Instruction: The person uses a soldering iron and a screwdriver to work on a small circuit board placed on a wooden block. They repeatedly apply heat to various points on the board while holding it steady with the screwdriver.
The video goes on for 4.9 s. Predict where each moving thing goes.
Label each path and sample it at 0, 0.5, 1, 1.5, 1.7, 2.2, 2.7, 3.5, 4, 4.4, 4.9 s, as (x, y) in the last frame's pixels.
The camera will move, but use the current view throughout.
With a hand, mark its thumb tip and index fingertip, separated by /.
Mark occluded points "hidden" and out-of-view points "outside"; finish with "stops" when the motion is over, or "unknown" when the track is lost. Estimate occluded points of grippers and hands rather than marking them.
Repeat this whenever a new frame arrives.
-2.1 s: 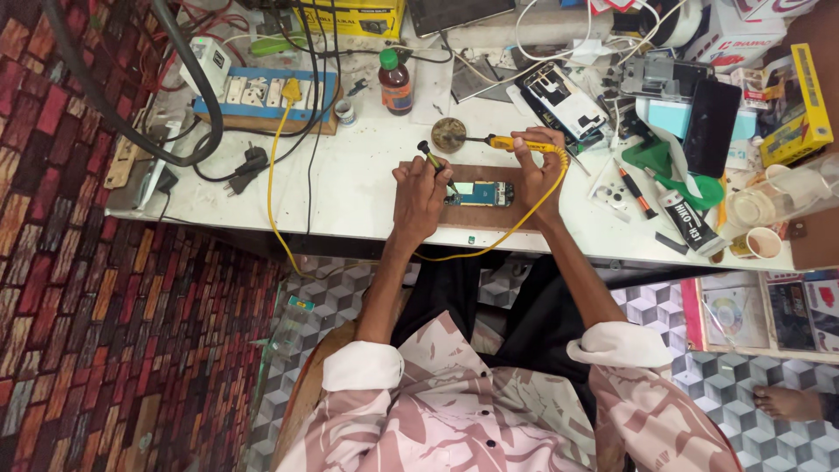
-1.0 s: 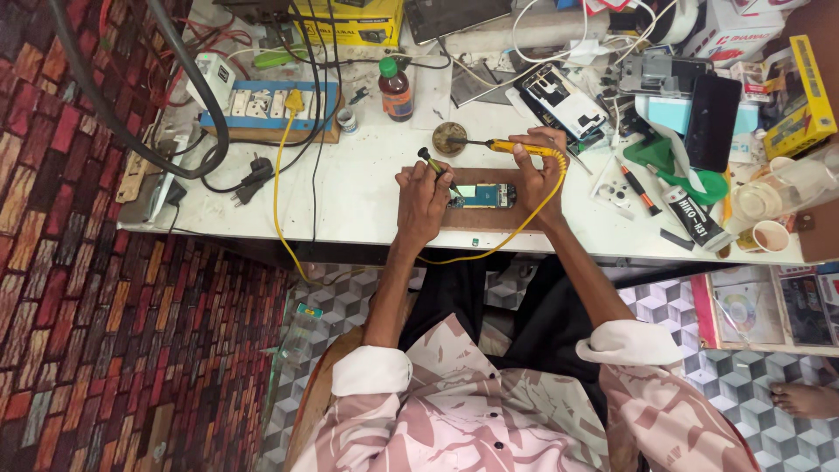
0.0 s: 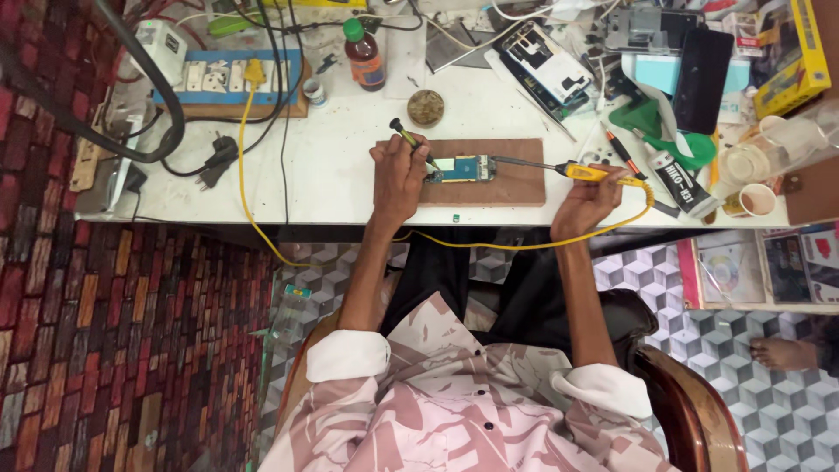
yellow soldering iron: (574, 172) (573, 168) (570, 171) (573, 170) (566, 167) (544, 153) (535, 161) (543, 144) (543, 150) (532, 151) (539, 142)
green and black screwdriver: (414, 144) (412, 141) (412, 143) (413, 142) (412, 141) (409, 144) (382, 132) (407, 156) (359, 165) stops
small blue circuit board: (461, 168) (461, 168) (460, 169) (460, 169) (456, 169) (453, 173) (453, 155) (448, 178) (447, 177) (446, 176) (459, 177)
left hand: (422, 147)/(426, 145) (425, 144)/(427, 146) (426, 146)/(427, 148) (426, 146)/(428, 145) (429, 148)/(430, 145) (423, 151)/(425, 146) (399, 135)/(406, 137) (416, 169)/(418, 157) (339, 185)/(365, 159) (334, 168)/(371, 132) (418, 271)/(417, 218)
right hand: (625, 177)/(606, 169) (625, 176)/(605, 169) (622, 173)/(602, 168) (621, 175)/(603, 169) (616, 165)/(594, 166) (572, 129)/(561, 147) (569, 137)/(554, 154) (574, 110)/(566, 135) (571, 117)/(565, 139) (552, 123)/(555, 150) (550, 127)/(555, 131)

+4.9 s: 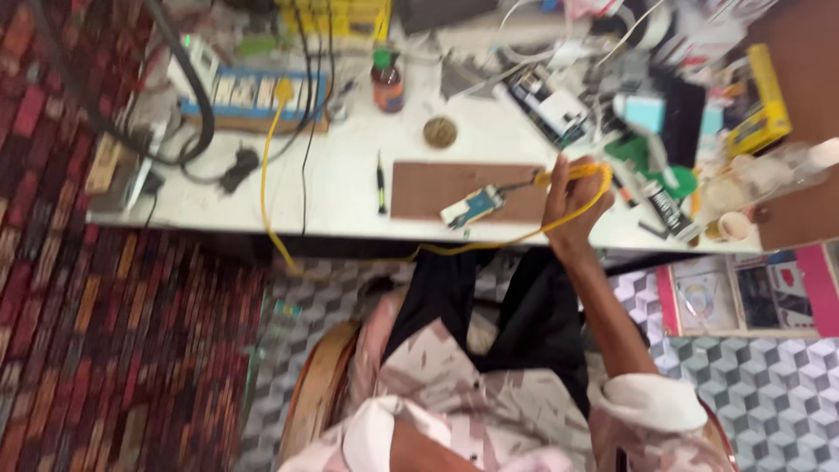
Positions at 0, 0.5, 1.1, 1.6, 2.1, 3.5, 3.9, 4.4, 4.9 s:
yellow soldering iron: (545, 178) (520, 181) (537, 191) (533, 196) (550, 188) (606, 207) (597, 207) (584, 197) (576, 209)
small blue circuit board: (472, 207) (471, 220) (481, 227) (486, 231) (496, 222) (481, 199) (478, 198) (484, 195) (474, 195)
left hand: (444, 290)/(446, 240) (427, 338)/(421, 288) (439, 335)/(434, 283) (504, 352)/(508, 297) (391, 294)/(380, 254) (477, 220)/(472, 199) (476, 220)/(480, 201) (483, 225)/(487, 206) (484, 217)/(483, 205)
right hand: (556, 165)/(559, 169) (532, 168)/(535, 182) (552, 175)/(553, 193) (547, 183)/(549, 196) (575, 175)/(565, 191) (657, 202)/(628, 211) (646, 204)/(620, 211) (627, 199)/(608, 202) (620, 201)/(593, 210)

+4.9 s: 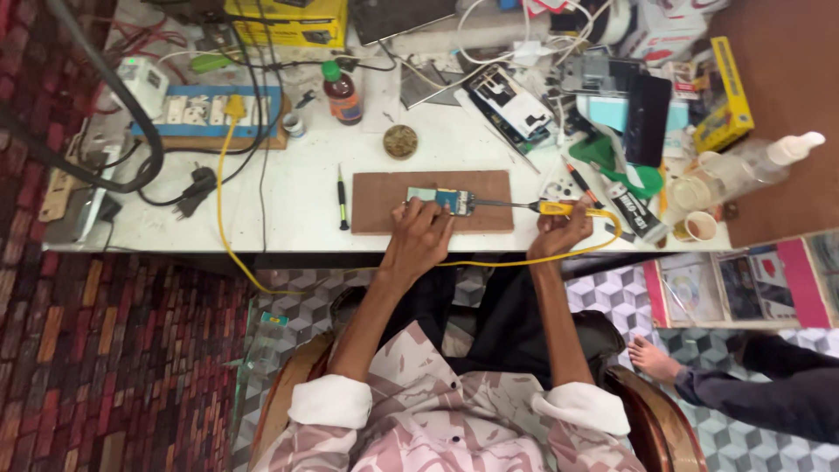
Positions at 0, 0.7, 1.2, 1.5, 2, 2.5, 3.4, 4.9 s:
yellow soldering iron: (549, 207) (554, 197) (550, 198) (549, 200) (547, 200) (547, 198) (526, 176) (545, 186)
left hand: (452, 222)/(450, 210) (437, 223)/(436, 204) (437, 225)/(442, 213) (438, 225)/(444, 216) (431, 232)/(443, 215) (431, 228)/(446, 214) (430, 229)/(446, 214) (437, 233)/(440, 211)
right hand: (593, 197)/(568, 207) (596, 192)/(569, 201) (589, 193)/(568, 201) (588, 193)/(566, 201) (580, 193)/(570, 196) (585, 195)/(564, 194) (542, 164)/(548, 158) (581, 178)/(555, 181)

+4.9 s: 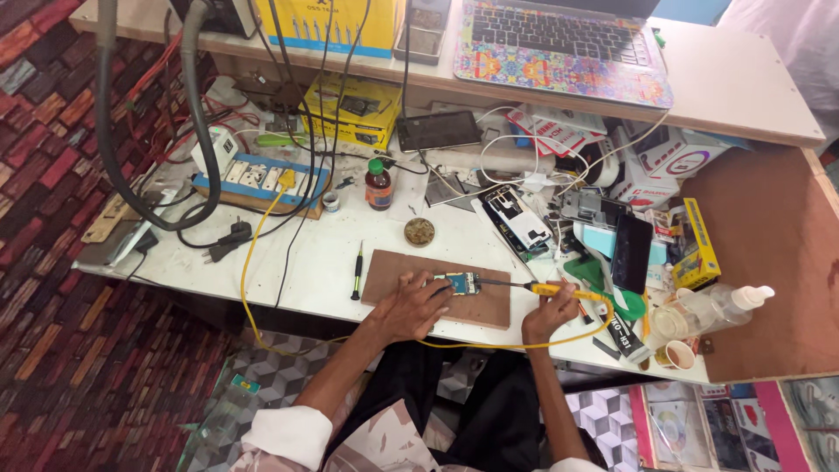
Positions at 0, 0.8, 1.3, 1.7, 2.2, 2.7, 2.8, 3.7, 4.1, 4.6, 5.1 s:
yellow soldering iron: (543, 288) (536, 294) (536, 293) (536, 291) (533, 289) (548, 297) (552, 294) (549, 290) (547, 291) (553, 290) (561, 293)
left hand: (442, 311)/(448, 292) (444, 310)/(446, 293) (444, 311)/(447, 289) (443, 311)/(447, 291) (440, 309)/(444, 290) (438, 307)/(442, 292) (436, 311)/(439, 296) (451, 298)/(447, 280) (443, 298)/(444, 280) (402, 287)/(431, 263) (321, 288)/(351, 272)
right hand: (574, 286)/(551, 286) (567, 292)/(545, 290) (568, 294)/(545, 292) (564, 292)/(544, 288) (565, 291)/(546, 286) (580, 308)/(558, 297) (586, 305)/(562, 292) (580, 302)/(558, 286) (580, 302)/(556, 286) (584, 304)/(564, 286) (591, 306)/(570, 290)

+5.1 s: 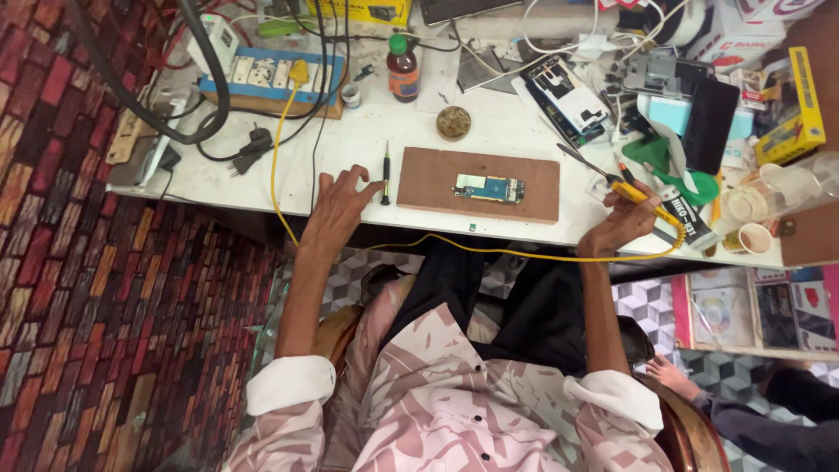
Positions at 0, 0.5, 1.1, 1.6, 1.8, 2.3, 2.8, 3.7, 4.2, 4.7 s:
yellow soldering iron: (623, 187) (618, 184) (625, 188) (619, 190) (619, 189) (620, 203) (605, 198) (602, 195) (586, 165) (559, 165)
green and black screwdriver: (385, 174) (371, 187) (474, 163) (481, 165) (483, 166) (476, 164) (484, 168) (480, 162) (476, 162) (473, 161)
left hand: (352, 201)/(382, 181) (361, 197)/(378, 185) (467, 156)/(469, 157) (474, 156)/(475, 156) (476, 156)/(477, 156) (476, 162)/(475, 161) (489, 172)/(484, 166) (489, 171)/(481, 163) (488, 169)/(476, 166) (487, 169)/(474, 168)
right hand: (659, 201)/(633, 183) (656, 196)/(629, 180) (664, 201)/(637, 183) (659, 203)/(631, 185) (659, 202)/(631, 184) (663, 206)/(632, 197) (646, 195)/(616, 194) (638, 187)/(607, 190) (568, 166)/(584, 165) (535, 172)/(556, 165)

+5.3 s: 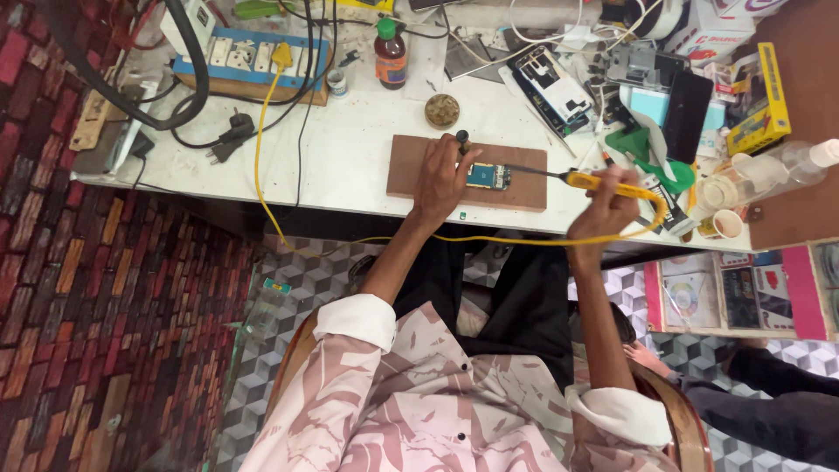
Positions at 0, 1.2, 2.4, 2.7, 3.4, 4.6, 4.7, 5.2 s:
yellow soldering iron: (581, 180) (585, 152) (571, 163) (572, 162) (557, 144) (507, 122) (507, 123) (514, 119)
green and black screwdriver: (463, 144) (450, 146) (436, 145) (441, 141) (438, 166) stops
left hand: (477, 154)/(463, 153) (453, 152)/(457, 143) (430, 146)/(441, 132) (444, 148)/(451, 134) (440, 168)/(442, 154) (438, 166)/(436, 164) stops
right hand: (616, 168)/(597, 184) (634, 161)/(596, 149) (618, 174)/(581, 160) (619, 173)/(582, 159) (594, 141)/(565, 138) (522, 116)/(510, 117) (521, 117)/(509, 118) (534, 120)/(523, 118)

